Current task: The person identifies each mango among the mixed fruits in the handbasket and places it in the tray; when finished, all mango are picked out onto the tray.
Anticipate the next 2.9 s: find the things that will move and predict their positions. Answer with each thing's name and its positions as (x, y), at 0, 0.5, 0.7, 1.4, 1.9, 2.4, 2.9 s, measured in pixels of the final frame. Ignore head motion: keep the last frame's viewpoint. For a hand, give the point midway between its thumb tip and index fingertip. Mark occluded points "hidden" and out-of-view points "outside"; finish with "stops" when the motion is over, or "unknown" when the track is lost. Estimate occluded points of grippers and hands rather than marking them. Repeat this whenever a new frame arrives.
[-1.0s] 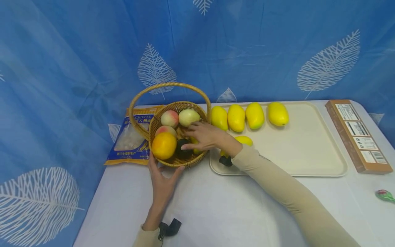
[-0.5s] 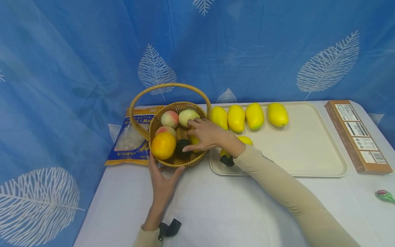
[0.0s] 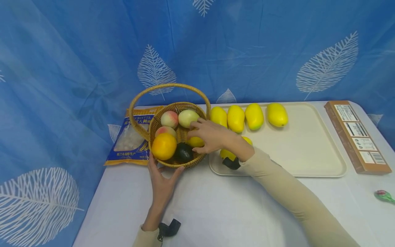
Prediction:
yellow mango: (197, 141) (199, 136) (200, 137) (215, 128) (257, 130) (265, 146) (266, 146)
right hand: (192, 146) (200, 142) (202, 142) (222, 136) (262, 139) (269, 152) (270, 151)

